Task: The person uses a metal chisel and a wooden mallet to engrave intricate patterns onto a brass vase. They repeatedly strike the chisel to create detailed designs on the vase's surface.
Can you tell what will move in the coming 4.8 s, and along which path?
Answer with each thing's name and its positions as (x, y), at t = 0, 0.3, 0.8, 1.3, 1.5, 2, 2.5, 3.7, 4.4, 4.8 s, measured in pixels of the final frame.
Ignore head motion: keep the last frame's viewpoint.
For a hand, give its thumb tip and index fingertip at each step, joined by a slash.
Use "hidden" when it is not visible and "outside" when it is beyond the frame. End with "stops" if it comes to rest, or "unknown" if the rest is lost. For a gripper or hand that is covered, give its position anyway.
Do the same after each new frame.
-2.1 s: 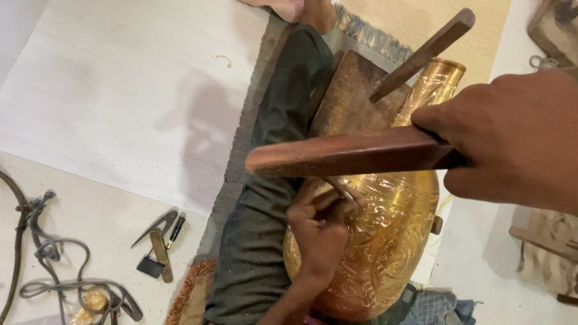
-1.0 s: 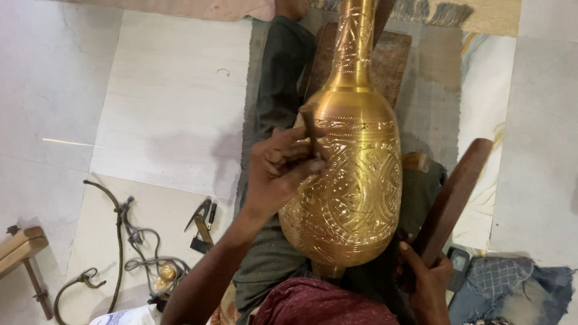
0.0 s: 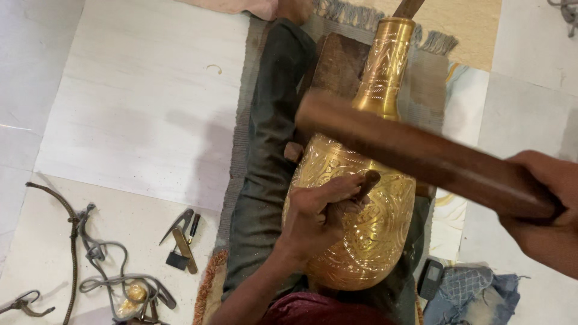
wooden mallet stick: (429, 158) (397, 147) (393, 161) (378, 129) (365, 140) (349, 124) (345, 137) (325, 142) (310, 135) (334, 130)
metal chisel: (364, 190) (361, 188) (358, 190) (355, 183) (352, 182) (351, 182) (350, 184) (343, 187) stops
left hand: (343, 195)/(359, 184) (351, 197)/(359, 185) (343, 209)/(352, 176) (343, 203)/(351, 175) (348, 204)/(348, 174) (346, 203)/(347, 172) (348, 199)/(349, 179) (340, 207)/(338, 175) (334, 203)/(336, 180) (336, 206)/(333, 179)
right hand: (496, 215)/(487, 187) (465, 201)/(470, 181) (493, 210)/(479, 187) (479, 198)/(468, 175) (476, 198)/(466, 175) (464, 192)/(455, 167) (456, 190)/(447, 161) (449, 192)/(443, 160) (427, 190)/(417, 153) (443, 189)/(433, 163)

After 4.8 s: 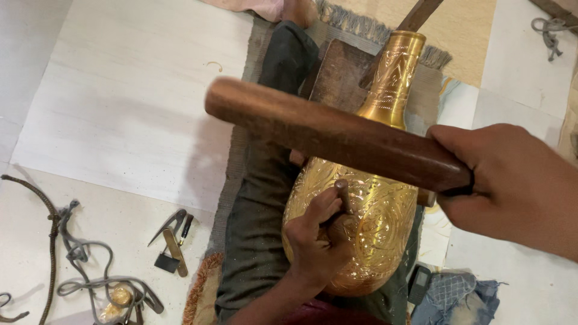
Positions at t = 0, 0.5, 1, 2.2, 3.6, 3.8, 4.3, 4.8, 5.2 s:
engraved brass vase: (359, 188) (359, 188) (331, 184) (341, 182) (356, 188) stops
wooden mallet stick: (341, 137) (356, 171) (416, 249) (399, 240) (407, 266) (426, 281) (458, 310) (462, 297) (488, 315)
metal chisel: (344, 196) (332, 202) (236, 161) (331, 75) (398, 251) (398, 264) (395, 285) (393, 276) (393, 268)
left hand: (340, 213)/(339, 186) (330, 210)/(333, 202) (237, 165)/(242, 153) (334, 73)/(341, 51) (358, 252)/(409, 239) (355, 259)/(408, 256) (374, 260)/(400, 278) (359, 252)/(402, 268) (358, 259)/(405, 261)
right hand: (448, 201)/(438, 175) (463, 214)/(457, 185) (389, 260)/(385, 243) (378, 264)/(365, 233) (369, 289)/(382, 286) (375, 296)/(385, 293) (395, 308)/(408, 312) (413, 303)/(424, 310) (434, 300)/(446, 295)

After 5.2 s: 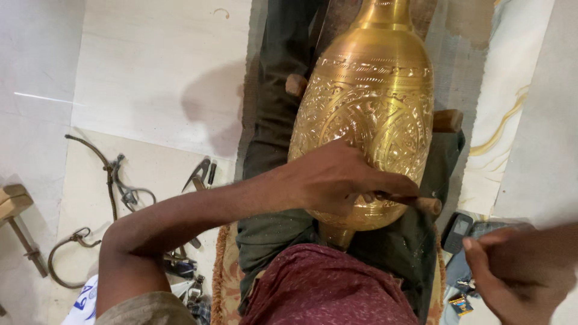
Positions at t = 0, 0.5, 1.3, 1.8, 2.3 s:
wooden mallet stick: (537, 257) (471, 211) (531, 271) (534, 257) (478, 217)
metal chisel: (408, 200) (398, 192) (410, 208) (406, 197) (401, 197)
left hand: (369, 193)/(422, 192) (370, 203)/(415, 185) (369, 189)/(424, 199) (358, 196)/(414, 189) (360, 206)/(408, 190)
right hand: (469, 241)/(484, 236) (472, 260)/(487, 237) (469, 237)/(486, 244) (477, 232)/(496, 237) (483, 257)/(500, 243)

